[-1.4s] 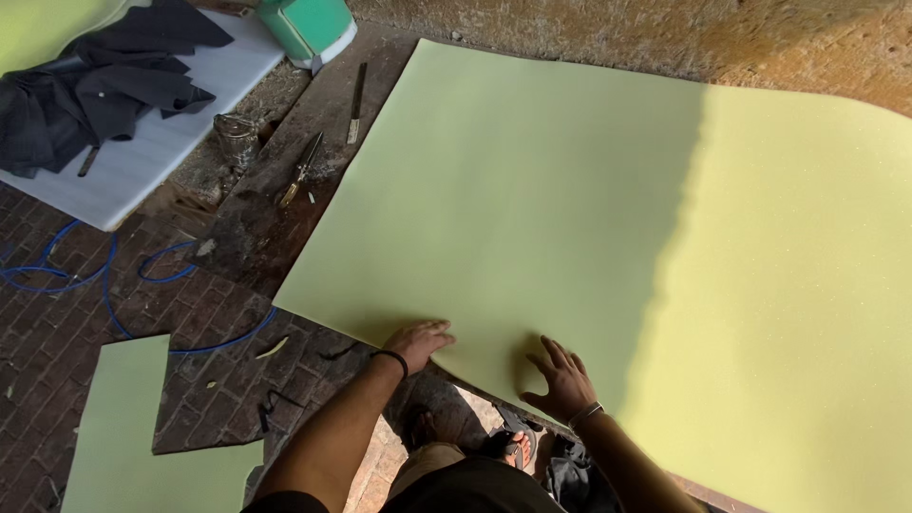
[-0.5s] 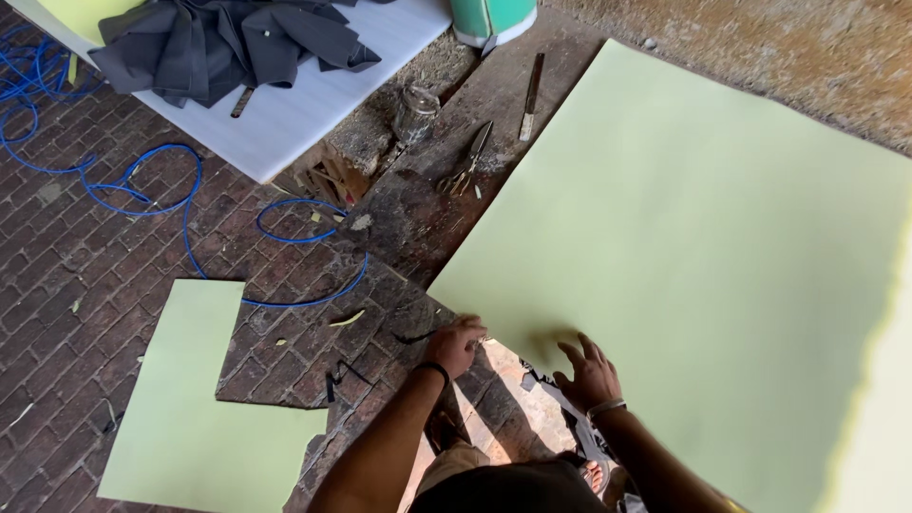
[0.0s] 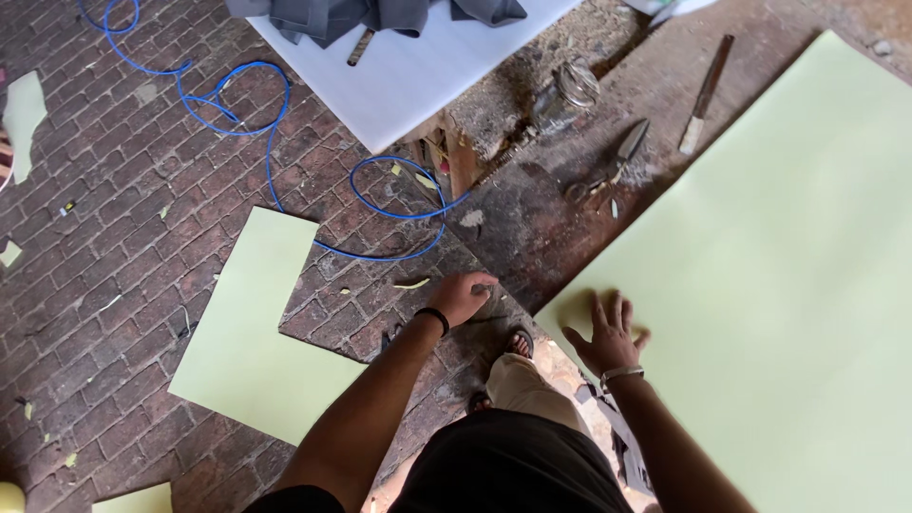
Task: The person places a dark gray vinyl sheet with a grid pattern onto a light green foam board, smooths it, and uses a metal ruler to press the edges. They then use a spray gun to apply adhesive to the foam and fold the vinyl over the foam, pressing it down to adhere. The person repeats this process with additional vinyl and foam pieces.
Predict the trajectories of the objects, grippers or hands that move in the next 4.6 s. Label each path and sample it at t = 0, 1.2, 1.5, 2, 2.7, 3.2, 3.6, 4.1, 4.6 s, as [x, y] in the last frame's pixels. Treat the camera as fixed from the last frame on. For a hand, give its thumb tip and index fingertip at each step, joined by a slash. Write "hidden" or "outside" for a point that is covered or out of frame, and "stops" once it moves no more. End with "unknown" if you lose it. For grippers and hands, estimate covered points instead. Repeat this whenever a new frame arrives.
dark gray vinyl sheet with diamond grid: [428, 11] [428, 11] [428, 11] [428, 11] [428, 11] outside outside [832, 277] outside
crumpled dark gray vinyl piece: [325, 20] outside outside outside [367, 8] [365, 1] outside stops
left hand: [487, 290]/[493, 279] [411, 14]/outside outside [390, 25]/[397, 25] [424, 64]/[426, 46] [418, 47]/[418, 13] outside [711, 102]/[769, 96] [816, 174]/[871, 156]
right hand: [562, 332]/[593, 292] [459, 68]/[476, 68] [461, 77]/[476, 81] [401, 13]/[436, 27] [413, 66]/[427, 66] outside outside outside unknown

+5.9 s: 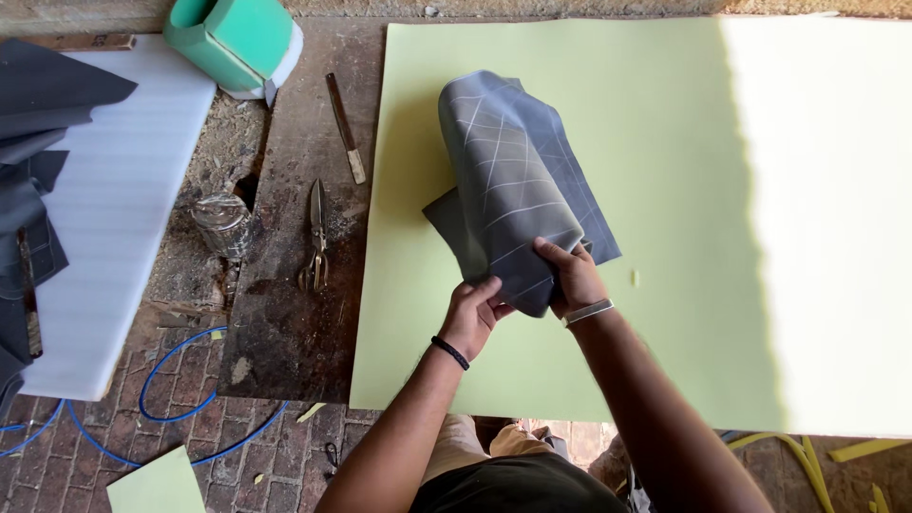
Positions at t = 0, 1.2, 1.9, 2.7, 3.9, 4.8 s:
dark gray vinyl sheet with diamond grid: [520, 188] [510, 291] [518, 265] [384, 230] [303, 148] [502, 293]
left hand: [483, 273]/[496, 264] [398, 382]/[394, 380] [424, 350]/[465, 344] [398, 285]/[379, 266] [257, 191]/[272, 188] [440, 308]/[426, 290]
right hand: [541, 240]/[528, 231] [608, 358]/[625, 342] [517, 373]/[519, 365] [601, 280]/[601, 272] [429, 195]/[431, 185] [623, 336]/[619, 339]

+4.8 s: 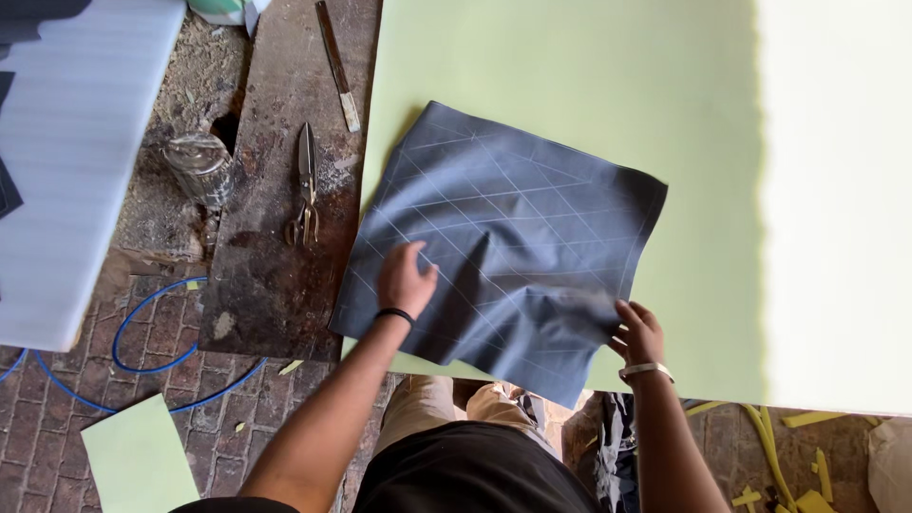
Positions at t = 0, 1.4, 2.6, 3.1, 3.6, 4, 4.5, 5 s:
dark gray vinyl sheet with diamond grid: [502, 254] [512, 246] [518, 233] [518, 233] [506, 254] [486, 266] [546, 220] [488, 208]
left hand: [437, 267]/[423, 248] [364, 297]/[352, 301] [410, 149]/[403, 147] [408, 169]/[381, 151] [376, 297]/[364, 308] [348, 265]/[354, 266] [553, 377]/[538, 372] [375, 298]/[392, 300]
right hand: [624, 302]/[620, 305] [635, 285]/[639, 294] [643, 153]/[651, 157] [633, 168]/[657, 164] [625, 288]/[637, 290] [604, 241]/[607, 223] [716, 238]/[646, 219] [597, 261]/[594, 254]

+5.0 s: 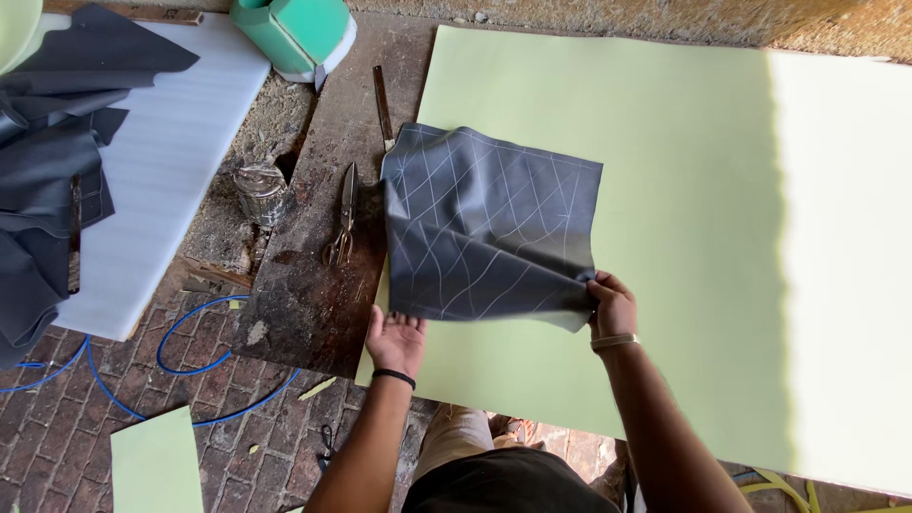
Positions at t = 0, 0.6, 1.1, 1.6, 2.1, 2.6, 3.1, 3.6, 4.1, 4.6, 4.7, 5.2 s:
dark gray vinyl sheet with diamond grid: [492, 228] [511, 260] [501, 257] [500, 247] [499, 253] [507, 262] [533, 236] [519, 234] [505, 238] [503, 249] [503, 249] [511, 239]
left hand: [382, 305]/[398, 309] [401, 349]/[377, 326] [378, 307]/[377, 313] [381, 321]/[373, 323] [385, 328]/[375, 304] [549, 352]/[567, 316] [501, 189]/[494, 161] [489, 178]/[474, 149] [488, 199]/[478, 170] [453, 285]/[456, 251] [439, 274]/[441, 248] [401, 163]/[393, 159]
right hand: [593, 284]/[590, 277] [626, 325]/[627, 316] [594, 343]/[596, 341] [598, 349]/[603, 351] [601, 357]/[622, 356] [613, 283]/[633, 275] [626, 162]/[637, 152] [587, 181]/[602, 160] [552, 188]/[588, 170] [562, 342]/[612, 332] [566, 342]/[616, 330] [554, 308]/[565, 296]

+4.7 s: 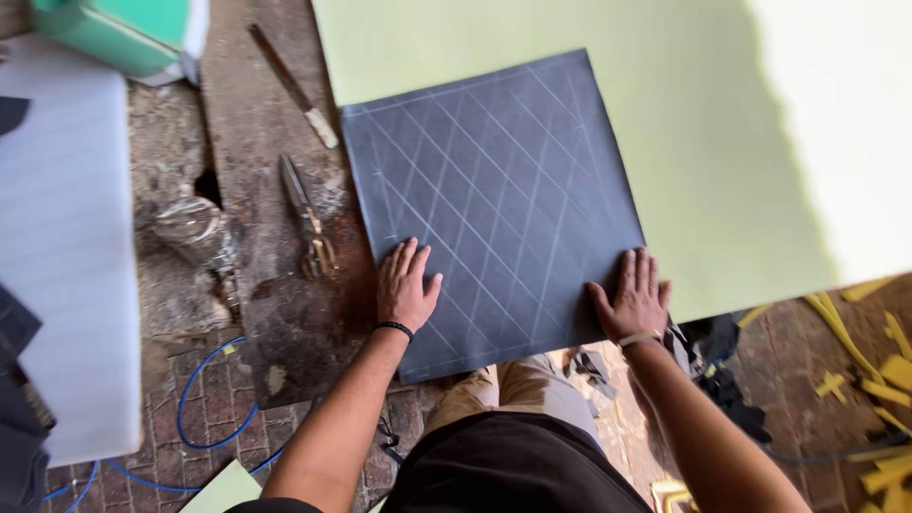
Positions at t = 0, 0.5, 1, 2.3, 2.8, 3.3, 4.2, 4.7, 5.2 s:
long dark blade with white taped handle: [294, 86] [294, 86] [295, 98] [414, 112] [423, 118] [518, 87] [674, 65] [609, 112] [605, 120]
left hand: [436, 271]/[424, 242] [329, 161]/[318, 160] [317, 154]/[314, 152] [392, 149]/[347, 128] [389, 154]/[347, 130] [383, 154]/[344, 129] [551, 132]/[522, 96] [589, 99]/[581, 64] [584, 96]/[577, 62]
right hand: [591, 284]/[633, 251] [565, 254]/[570, 236] [541, 219]/[547, 215] [464, 90]/[462, 91] [474, 79]/[468, 84] [577, 49]/[564, 55] [751, 56]/[746, 62] [626, 174]/[628, 156] [624, 180]/[622, 165]

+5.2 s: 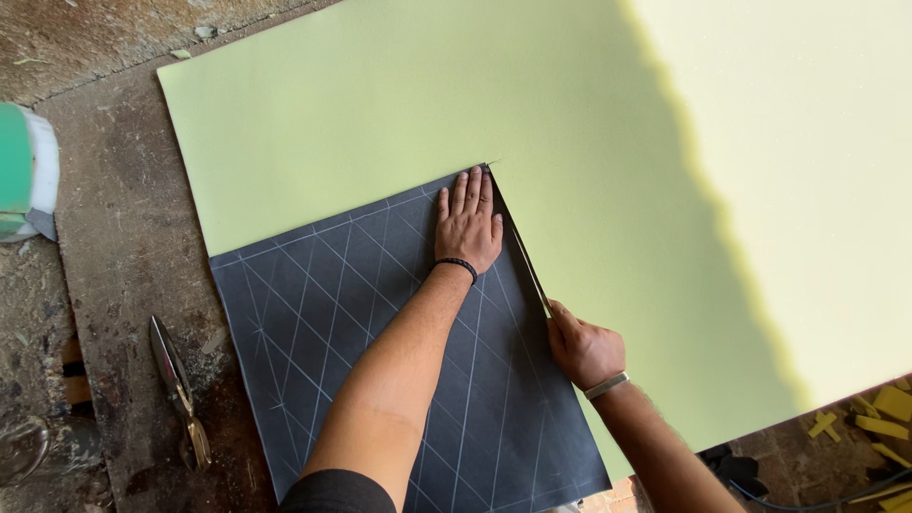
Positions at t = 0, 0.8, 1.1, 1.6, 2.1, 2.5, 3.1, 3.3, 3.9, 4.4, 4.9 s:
dark gray vinyl sheet with diamond grid: [399, 356] [399, 356] [399, 356] [399, 356] [399, 356] [399, 356] [403, 376] [410, 359] [361, 408] [386, 368] [398, 375]
long dark blade with white taped handle: [522, 245] [605, 471] outside [566, 482] outside outside outside stops
stained flat metal ruler: outside outside outside outside outside outside outside outside [209, 433] [702, 261] [694, 293]
left hand: [496, 215]/[483, 176] [535, 437]/[513, 384] [520, 482]/[498, 430] outside/[492, 500] outside outside outside outside [268, 503]/[264, 485] [300, 504]/[258, 493] [377, 488]/[366, 491]
right hand: [549, 319]/[546, 299] outside outside outside outside outside [316, 476]/[331, 448] [337, 452]/[346, 438] [320, 479]/[331, 450] [654, 337]/[703, 303] [475, 412]/[473, 386]

